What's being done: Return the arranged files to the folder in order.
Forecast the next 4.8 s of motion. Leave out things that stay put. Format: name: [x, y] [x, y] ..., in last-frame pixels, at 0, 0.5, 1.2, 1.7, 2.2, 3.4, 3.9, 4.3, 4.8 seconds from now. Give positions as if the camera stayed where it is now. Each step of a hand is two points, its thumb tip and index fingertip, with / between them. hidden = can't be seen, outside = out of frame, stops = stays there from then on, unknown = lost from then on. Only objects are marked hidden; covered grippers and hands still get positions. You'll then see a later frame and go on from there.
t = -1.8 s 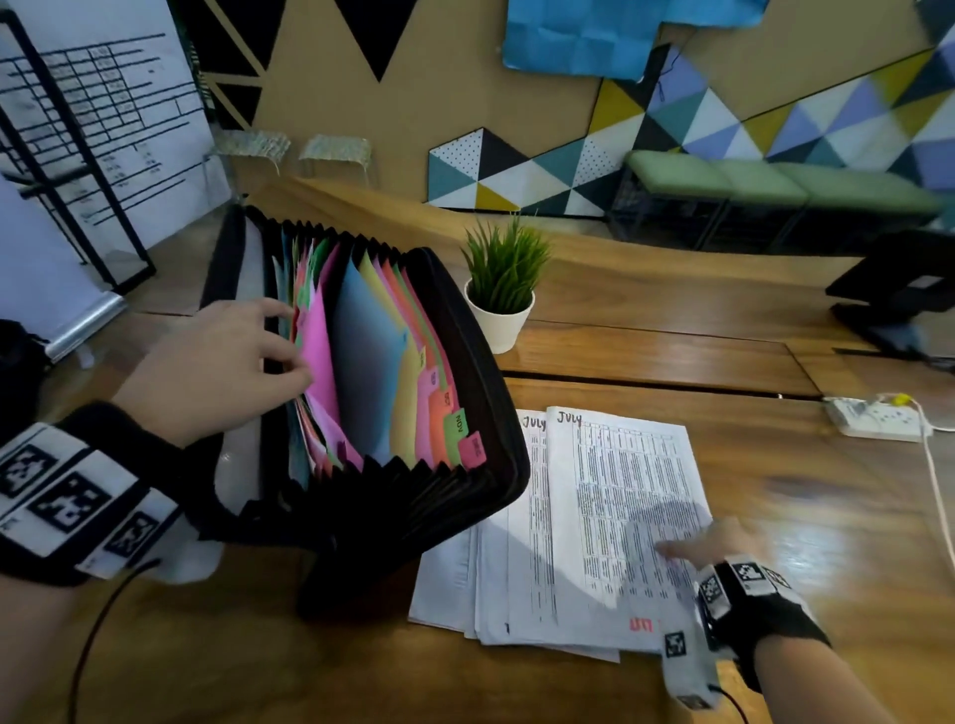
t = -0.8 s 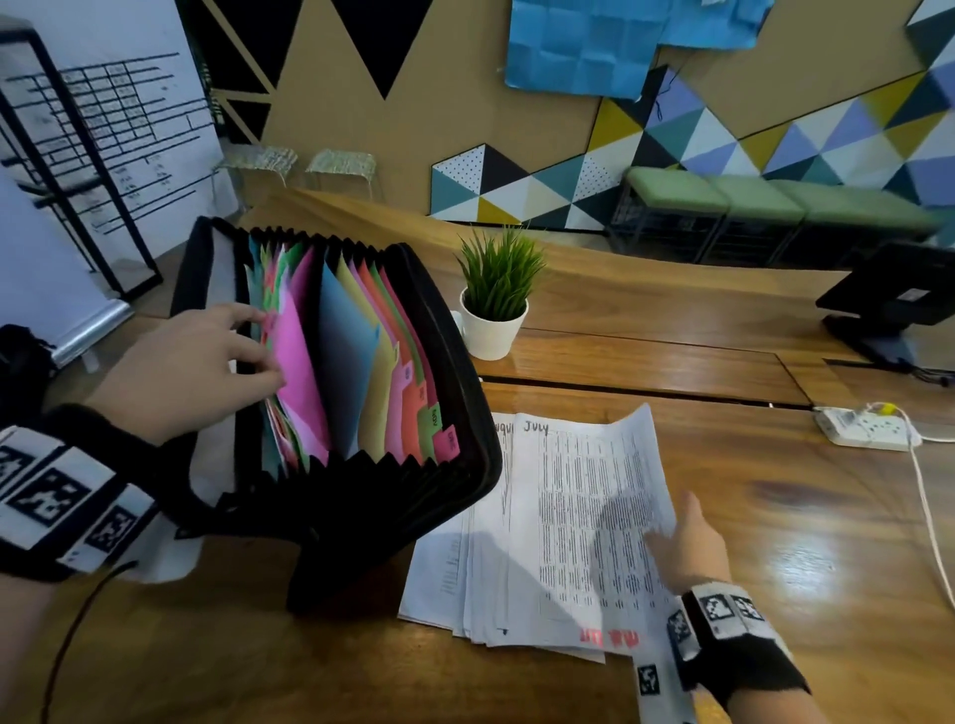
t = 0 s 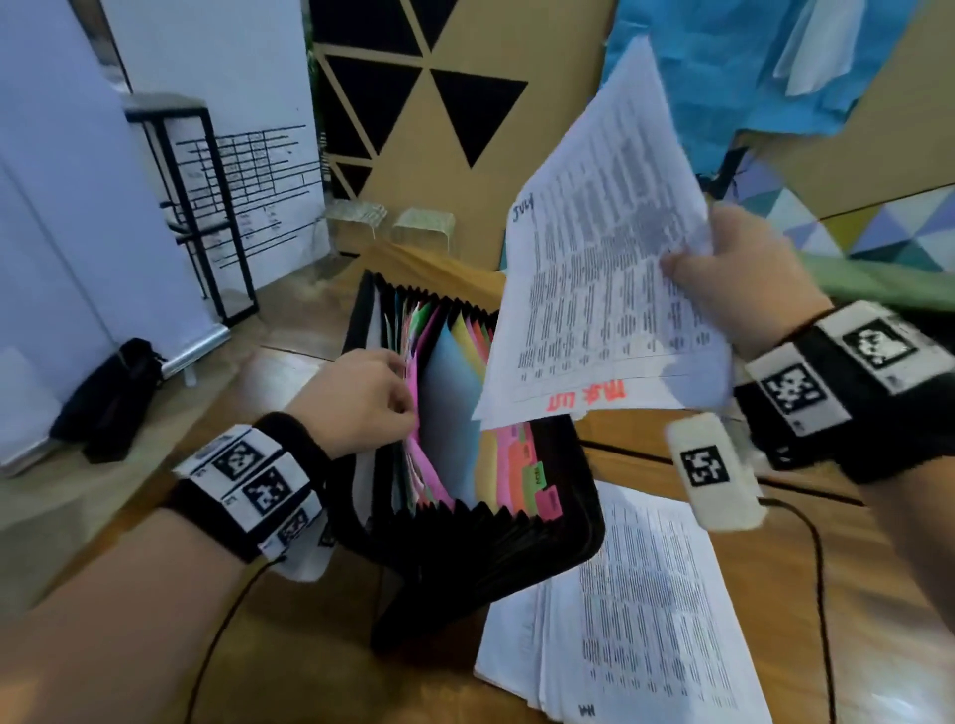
black accordion folder: [455, 448] [441, 462] [455, 447] [455, 443] [454, 438] [475, 447] [472, 449] [470, 443] [462, 441]
papers labeled July: [609, 269] [508, 364] [439, 418] [437, 428] hidden hidden hidden hidden hidden
papers labeled August: [654, 612] [654, 612] [654, 612] [654, 612] [654, 612] [628, 621] stops
left hand: [421, 409]/[416, 425] [422, 414]/[418, 427] [419, 403]/[419, 412] [404, 416]/[491, 398] [415, 410]/[409, 441] [450, 421]/[441, 432] [445, 417]/[439, 428] [444, 417]/[438, 427] [445, 424]/[426, 432]
right hand: [654, 249]/[676, 250] [555, 331]/[559, 323] [466, 435]/[465, 434] [553, 494]/[541, 450] [565, 499]/[556, 467] [699, 657]/[710, 651] [708, 658]/[704, 626] [701, 645]/[698, 615] [665, 625]/[700, 611]

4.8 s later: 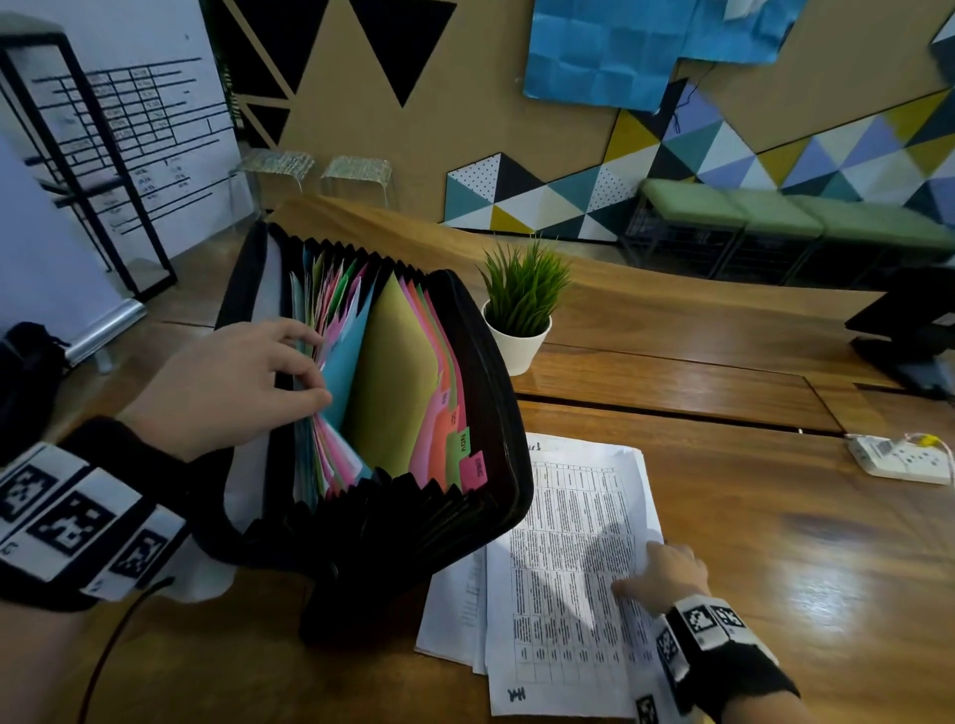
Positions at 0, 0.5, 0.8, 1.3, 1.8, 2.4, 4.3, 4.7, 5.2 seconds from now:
black accordion folder: [370, 415] [378, 417] [379, 416] [381, 416] [378, 416] [375, 417] [402, 418] [402, 431] [403, 426]
papers labeled August: [567, 579] [594, 581] [576, 579] [573, 581] [626, 576] [655, 567] [691, 229] [503, 313] [455, 364]
left hand: [346, 397]/[327, 409] [352, 392]/[336, 406] [346, 392]/[340, 404] [343, 392]/[340, 402] [357, 400]/[340, 411] [347, 398]/[342, 407] [369, 391]/[359, 408] [381, 393]/[372, 404] [380, 393]/[373, 405]
right hand: [609, 572]/[643, 552] [668, 581]/[662, 570] [638, 584]/[659, 565] [662, 588]/[645, 545] [687, 594]/[704, 585] [728, 600]/[733, 577] [744, 234]/[744, 214] [551, 311]/[537, 299] [497, 343]/[506, 340]

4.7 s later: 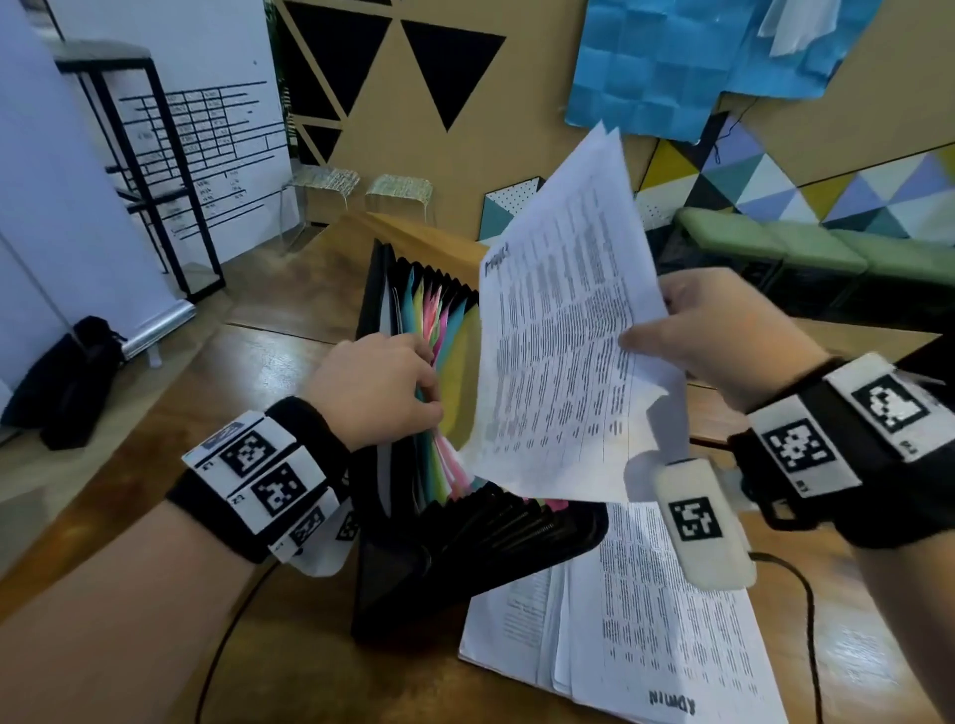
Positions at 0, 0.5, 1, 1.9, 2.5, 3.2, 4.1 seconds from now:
black accordion folder: [466, 440] [467, 435] [419, 418] [437, 422] [431, 428] stops
papers labeled August: [575, 336] [518, 381] [430, 389] [444, 384] hidden hidden hidden
papers labeled September: [671, 620] [671, 620] [671, 620] [671, 620] [671, 620] [667, 596] [643, 611]
left hand: [449, 403]/[439, 413] [449, 404]/[439, 414] [399, 400]/[385, 413] [411, 441]/[486, 421] [409, 416]/[409, 421] [405, 399]/[431, 412] [403, 400]/[434, 400]
right hand: [619, 337]/[605, 324] [558, 363]/[565, 361] [446, 414]/[440, 415] [526, 463]/[513, 448] [551, 476]/[541, 473] [685, 607]/[759, 582] [691, 631]/[712, 613]

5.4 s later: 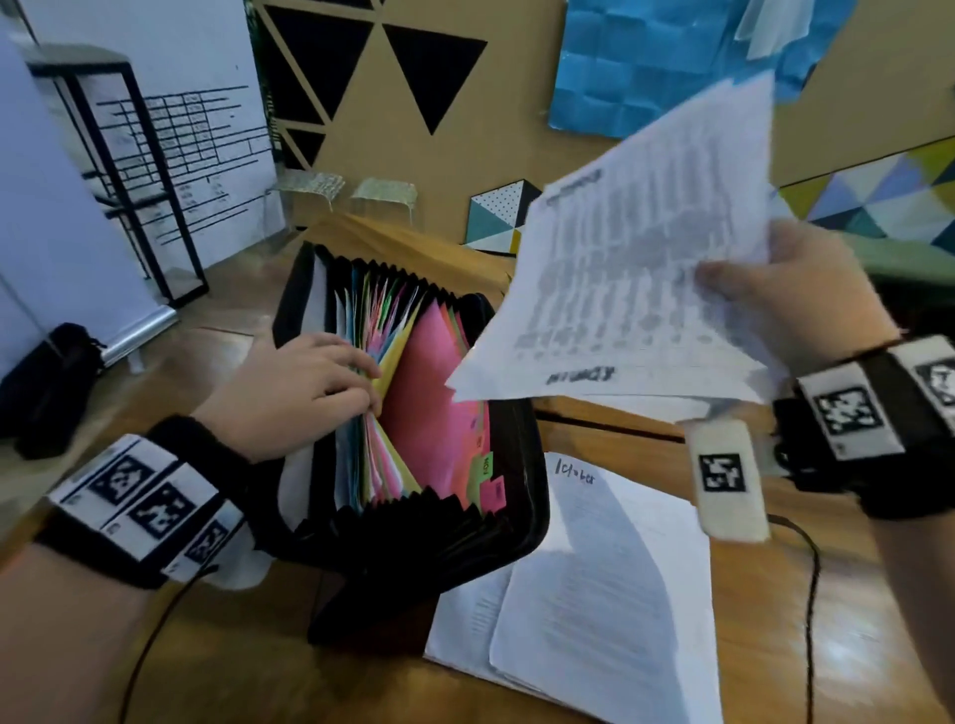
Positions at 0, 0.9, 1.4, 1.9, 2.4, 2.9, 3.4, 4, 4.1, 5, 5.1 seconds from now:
black accordion folder: [403, 425] [404, 428] [392, 420] [386, 424] [421, 438] [399, 448] [379, 446] [402, 444] [400, 445] [411, 450] [420, 450]
papers labeled September: [642, 261] [456, 374] [395, 395] [408, 389] [408, 389] hidden hidden hidden hidden hidden hidden
papers labeled October: [612, 590] [612, 590] [612, 590] [612, 590] [612, 590] [612, 590] [605, 589] [620, 596] [624, 597] [747, 491] [776, 427]
left hand: [369, 391]/[379, 429] [386, 391]/[394, 425] [371, 395]/[384, 428] [354, 402]/[342, 430] [440, 472]/[490, 451] [352, 408]/[375, 426] [370, 410]/[353, 430] [374, 411]/[386, 384] [374, 411]/[384, 386] [385, 415]/[390, 395] [393, 415]/[391, 399]
right hand: [687, 271]/[685, 252] [484, 350]/[489, 357] [406, 405]/[434, 425] [504, 497]/[486, 488] [521, 479]/[500, 473] [546, 478]/[528, 479] [637, 628]/[721, 627] [682, 640]/[720, 613] [684, 636]/[720, 627] [790, 527]/[790, 512] [809, 458]/[800, 434]

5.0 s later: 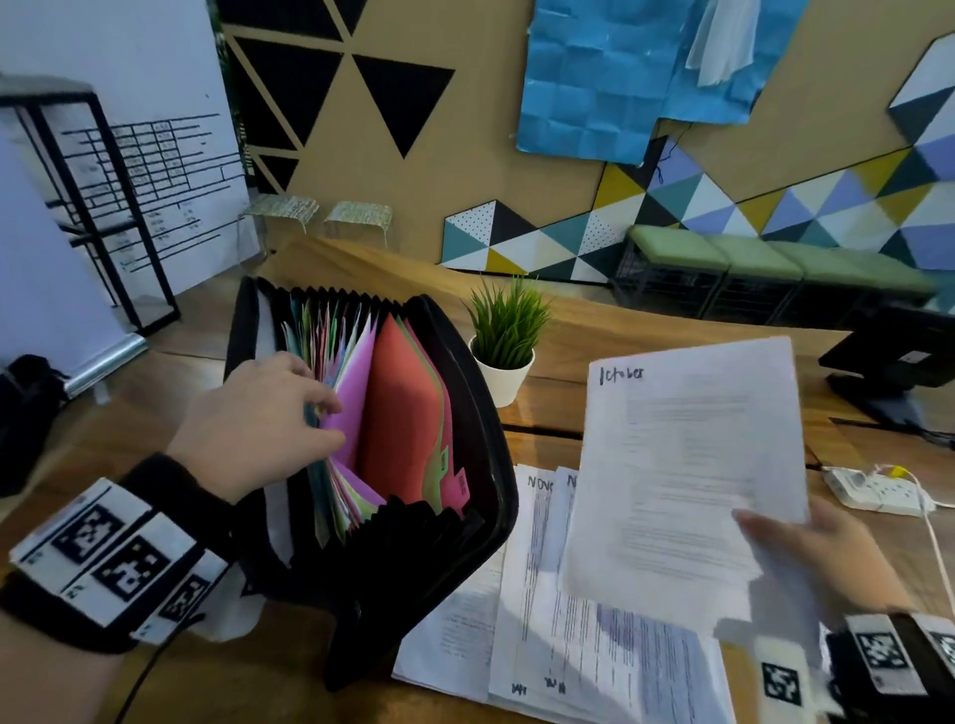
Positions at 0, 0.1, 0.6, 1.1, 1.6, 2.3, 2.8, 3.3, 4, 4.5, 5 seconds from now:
black accordion folder: [370, 463] [378, 462] [389, 460] [395, 459] [395, 459] [377, 462] [342, 458] [360, 464] [356, 460] [345, 462] [368, 454]
papers labeled October: [689, 485] [704, 421] [547, 186] [454, 318] [420, 380] [343, 407] [338, 409] [338, 409] hidden hidden hidden
papers labeled November: [612, 642] [612, 642] [612, 642] [612, 642] [612, 642] [612, 642] [611, 590] [599, 599] [614, 589] [663, 433] [539, 221]
left hand: [343, 429]/[349, 410] [350, 429]/[349, 413] [368, 428]/[345, 423] [374, 423]/[357, 412] [367, 421]/[348, 414] [357, 424]/[338, 415] [297, 462]/[327, 416] [317, 442]/[434, 419] [360, 419]/[350, 438] [322, 426]/[314, 444] [347, 417]/[334, 428]
right hand: [739, 520]/[740, 506] [747, 451]/[741, 430] [589, 221]/[584, 204] [512, 313]/[506, 298] [469, 378]/[476, 370] [421, 406]/[421, 416] [616, 623]/[697, 595] [614, 632]/[699, 585] [673, 624]/[684, 612] [709, 463]/[713, 451] [580, 238]/[577, 210]

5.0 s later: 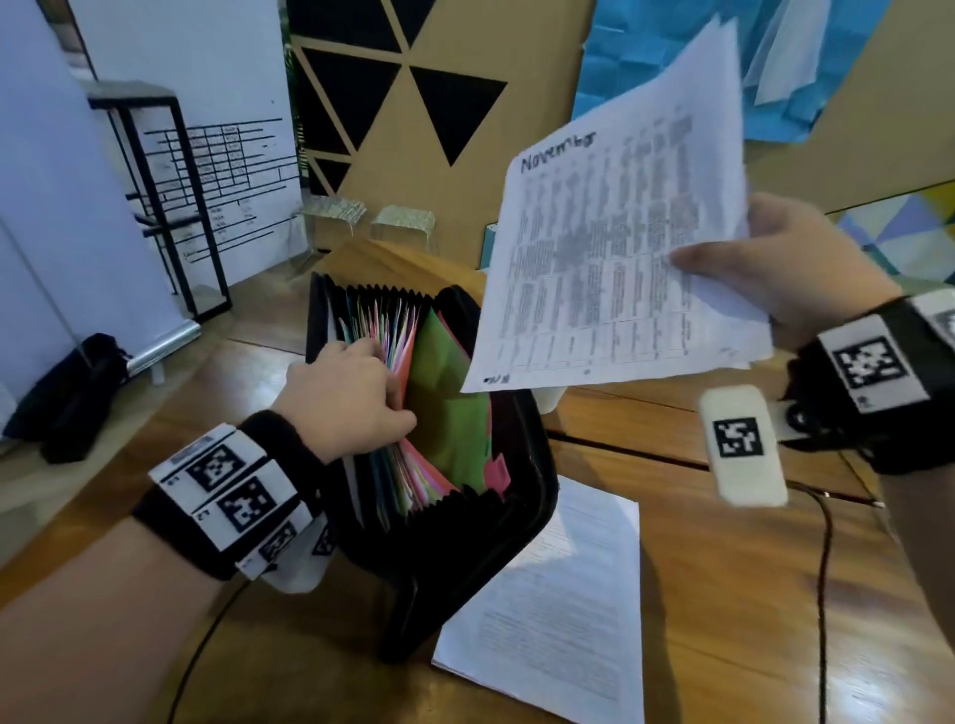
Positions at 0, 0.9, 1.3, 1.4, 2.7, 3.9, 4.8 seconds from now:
papers labeled November: [627, 239] [516, 322] [511, 343] [494, 332] [443, 406] hidden hidden
papers labeled December: [555, 600] [555, 600] [555, 600] [555, 600] [545, 597] [676, 228] [498, 375]
left hand: [413, 411]/[399, 420] [417, 411]/[397, 423] [419, 414]/[397, 424] [420, 413]/[401, 423] [405, 427]/[489, 411] [443, 394]/[416, 421] [442, 392]/[422, 423]
right hand: [657, 256]/[653, 229] [565, 314]/[560, 291] [558, 321]/[569, 313] [548, 317]/[559, 312] [579, 630]/[670, 601] [741, 258]/[753, 268] [509, 367]/[546, 376]

